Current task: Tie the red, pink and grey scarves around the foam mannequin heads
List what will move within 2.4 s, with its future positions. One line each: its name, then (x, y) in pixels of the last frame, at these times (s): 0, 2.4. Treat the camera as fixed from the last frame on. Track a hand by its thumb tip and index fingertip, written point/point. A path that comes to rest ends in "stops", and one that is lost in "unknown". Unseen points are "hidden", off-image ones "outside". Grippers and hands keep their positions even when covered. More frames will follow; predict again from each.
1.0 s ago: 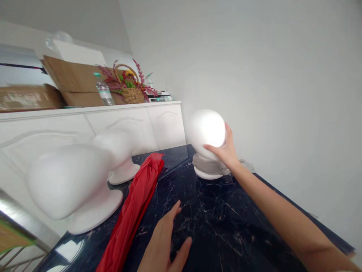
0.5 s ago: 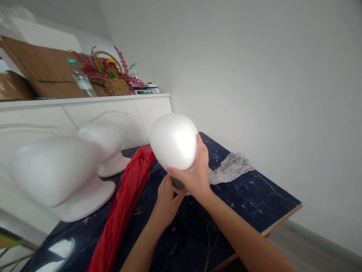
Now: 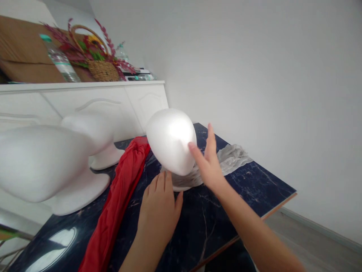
grey scarf: (227, 160) (201, 179)
left hand: (180, 189)/(177, 175) (140, 189)/(149, 180)

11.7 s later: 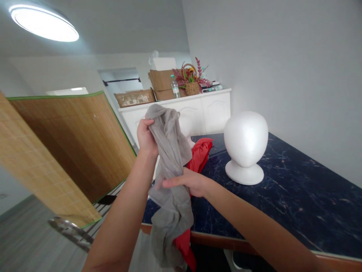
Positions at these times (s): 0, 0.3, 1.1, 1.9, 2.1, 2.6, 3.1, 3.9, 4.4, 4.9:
grey scarf: (173, 170) (166, 173) (230, 154) (272, 152) (284, 118) (256, 79) (214, 131) (280, 179) (243, 178) (244, 181)
left hand: (153, 118)/(163, 114) (117, 128)/(114, 120) (160, 193)/(157, 182) (196, 206)/(193, 214) unknown
right hand: (164, 184)/(160, 180) (189, 204)/(191, 208) (254, 135)/(274, 144) (342, 32)/(329, 69) (342, 66)/(327, 87) (344, 56)/outside (286, 129)/(294, 129) (271, 165)/(274, 170) (248, 171)/(246, 169) (240, 179)/(242, 175)

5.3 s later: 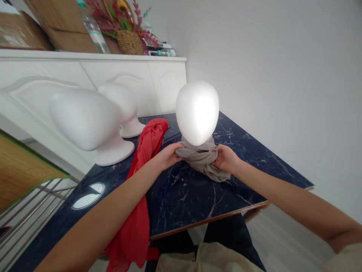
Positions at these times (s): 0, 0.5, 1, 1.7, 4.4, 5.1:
white foam mannequin head: (197, 117) (197, 117) (197, 117) (197, 117) (218, 96) (217, 96)
grey scarf: (201, 157) (187, 161) (180, 167) (201, 185) (230, 145) (237, 120)
left hand: (186, 148)/(187, 147) (168, 163)/(170, 158) (173, 175)/(168, 184) (208, 205)/(205, 194) (216, 118)/(206, 110) (217, 118)/(207, 110)
right hand: (212, 151)/(212, 149) (213, 150)/(214, 147) (214, 145)/(216, 146) (197, 157)/(193, 162) (217, 114)/(219, 107) (246, 125)/(246, 123)

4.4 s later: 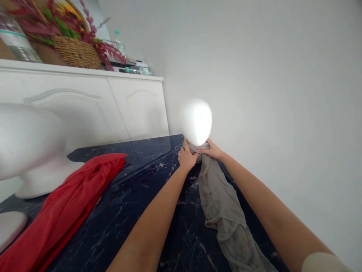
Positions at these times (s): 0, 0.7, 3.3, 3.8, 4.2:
white foam mannequin head: (8, 228) (8, 228) (119, 224) (101, 234) (101, 234)
grey scarf: (218, 196) (224, 154) (202, 165) stops
pink scarf: (65, 208) (65, 208) (65, 208) (92, 195) (96, 190)
left hand: (197, 152)/(184, 140) (197, 152)/(183, 141) outside/(109, 221) (106, 172)/(88, 166) (99, 165)/(95, 165)
right hand: (197, 149)/(200, 137) (236, 161)/(236, 157) (172, 267)/(178, 226) (187, 245)/(196, 211) (191, 246)/(199, 210)

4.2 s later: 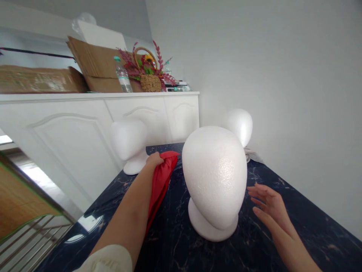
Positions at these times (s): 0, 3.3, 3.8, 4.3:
pink scarf: (162, 175) (174, 179) (172, 192) (172, 188)
left hand: (165, 158)/(161, 157) (152, 173)/(150, 178) (152, 181)/(143, 184) (153, 172)/(154, 176)
right hand: (257, 207)/(257, 189) (249, 176)/(258, 180) (251, 180)/(261, 182) (269, 207)/(277, 205)

